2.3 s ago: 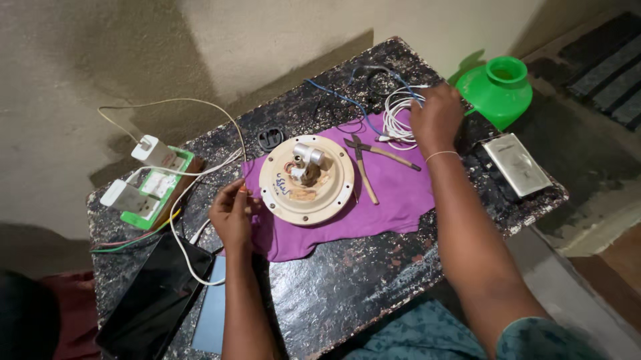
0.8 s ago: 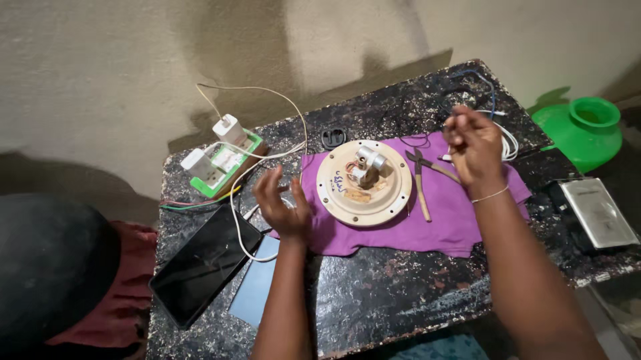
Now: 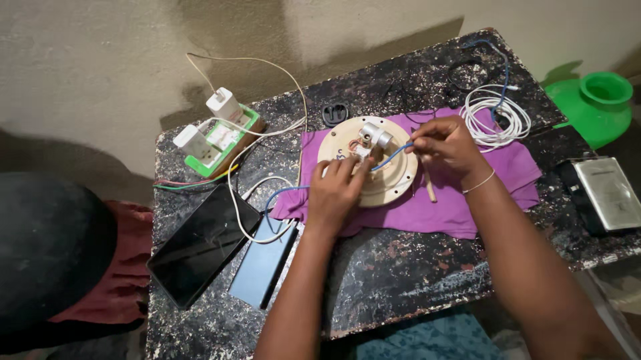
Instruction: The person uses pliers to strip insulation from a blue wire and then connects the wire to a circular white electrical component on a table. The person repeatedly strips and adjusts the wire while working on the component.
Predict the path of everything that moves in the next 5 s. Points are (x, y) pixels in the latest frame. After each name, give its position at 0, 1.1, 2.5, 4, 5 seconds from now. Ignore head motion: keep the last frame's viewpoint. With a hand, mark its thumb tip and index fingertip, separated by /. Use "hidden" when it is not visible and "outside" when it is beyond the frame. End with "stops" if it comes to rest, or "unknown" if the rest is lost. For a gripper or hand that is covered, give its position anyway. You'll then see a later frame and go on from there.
pliers with tan handles: (427, 172) (427, 172) (355, 157) (405, 154) (433, 125)
blue wire: (320, 186) (303, 220) (273, 231) (294, 218) (295, 219)
left hand: (363, 175)/(367, 157) (376, 172)/(375, 161) (315, 148)/(314, 143) (364, 167)/(362, 158) (365, 168)/(363, 160)
right hand: (419, 142)/(416, 138) (433, 121)/(431, 120) (368, 182)/(367, 180) (373, 164)/(382, 147) (401, 133)/(424, 109)

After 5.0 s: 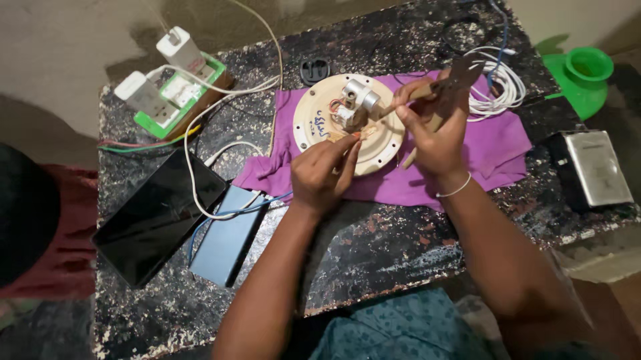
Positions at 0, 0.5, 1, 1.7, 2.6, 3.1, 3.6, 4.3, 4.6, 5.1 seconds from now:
pliers with tan handles: (439, 98) (456, 85) (510, 104) (512, 116) (454, 156) (489, 162) (516, 163) (511, 160) (515, 161) (487, 171)
blue wire: (270, 200) (262, 213) (257, 209) (354, 238) (338, 226) (358, 218) hidden hidden hidden (438, 152)
left hand: (355, 145)/(354, 135) (348, 144)/(349, 135) (329, 119)/(325, 119) (474, 156)/(472, 158) (450, 156)/(444, 139) (459, 153)/(463, 141) (489, 138)/(492, 133) (83, 51)/(101, 29) (419, 102)/(428, 109) (444, 154)/(447, 145)
right hand: (398, 105)/(428, 79) (437, 97)/(443, 74) (486, 120)/(484, 125) (493, 136)/(494, 151) (457, 169)/(476, 141) (479, 190)/(523, 143) (487, 191)/(536, 147) (485, 192)/(527, 150) (487, 190)/(539, 147) (491, 190)/(523, 154)

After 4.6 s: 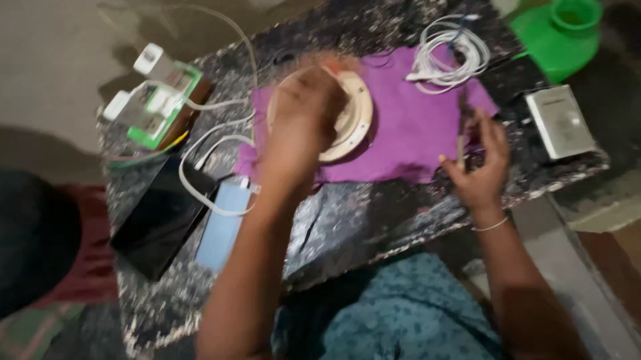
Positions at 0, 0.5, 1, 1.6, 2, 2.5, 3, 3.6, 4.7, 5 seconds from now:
pliers with tan handles: (463, 125) (439, 137) (429, 137) (427, 138) (428, 138) (429, 139) (430, 140) (443, 130) (428, 138) (430, 138)
blue wire: hidden (389, 126) (384, 131) (383, 133) (384, 134) (385, 133) (386, 134) (387, 132) (385, 134) (382, 138)
left hand: (327, 86)/(338, 92) (393, 127)/(398, 118) (391, 124)/(395, 116) (392, 125)/(397, 116) (393, 125)/(399, 117) (394, 124)/(399, 115) (393, 124)/(399, 117) (394, 124)/(400, 117) (393, 126)/(403, 121) (396, 128)/(398, 115)
right hand: (439, 157)/(479, 108) (444, 156)/(463, 117) (429, 156)/(443, 123) (430, 157)/(441, 122) (432, 157)/(439, 127) (434, 158)/(444, 130) (437, 157)/(444, 129) (443, 152)/(463, 119) (441, 159)/(450, 123) (443, 158)/(452, 124)

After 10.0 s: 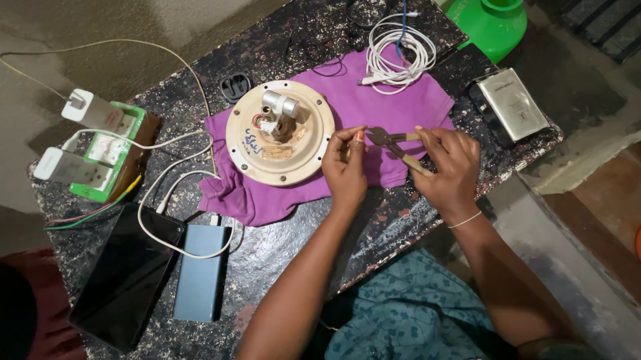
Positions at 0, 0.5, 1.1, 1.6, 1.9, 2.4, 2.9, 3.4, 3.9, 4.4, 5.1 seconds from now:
blue wire: (352, 143) (352, 143) (352, 143) (352, 143) (356, 137) (362, 139) (356, 149) (355, 149) (355, 153) (348, 151) (350, 157)

